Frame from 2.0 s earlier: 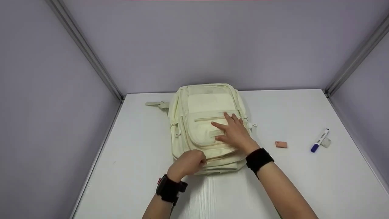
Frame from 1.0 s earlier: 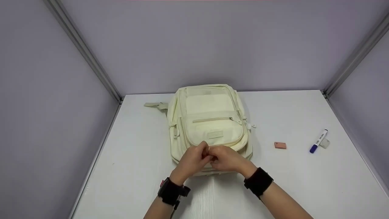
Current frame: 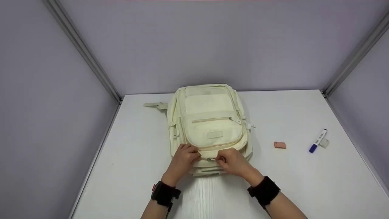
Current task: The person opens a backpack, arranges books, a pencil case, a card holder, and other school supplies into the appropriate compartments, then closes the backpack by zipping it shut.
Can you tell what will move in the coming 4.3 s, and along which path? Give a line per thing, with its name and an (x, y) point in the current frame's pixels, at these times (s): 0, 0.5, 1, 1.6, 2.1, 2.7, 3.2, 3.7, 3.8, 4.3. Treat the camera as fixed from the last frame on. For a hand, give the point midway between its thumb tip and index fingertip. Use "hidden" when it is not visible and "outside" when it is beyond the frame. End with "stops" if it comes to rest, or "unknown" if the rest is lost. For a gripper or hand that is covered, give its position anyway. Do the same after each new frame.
left hand: (200, 158) (200, 157) (196, 154) (213, 157) (225, 152) (218, 158) stops
right hand: (217, 161) (235, 158) (246, 149) (239, 151) (229, 156) (240, 151) (244, 137) (245, 126) (245, 125) (244, 118)

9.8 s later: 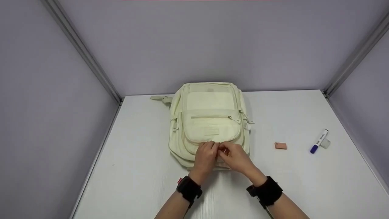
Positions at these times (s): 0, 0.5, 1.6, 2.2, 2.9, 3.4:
left hand: (217, 146) (215, 146) (191, 145) (180, 135) (179, 122) (179, 116)
right hand: (218, 150) (221, 142) (225, 141) (222, 136) stops

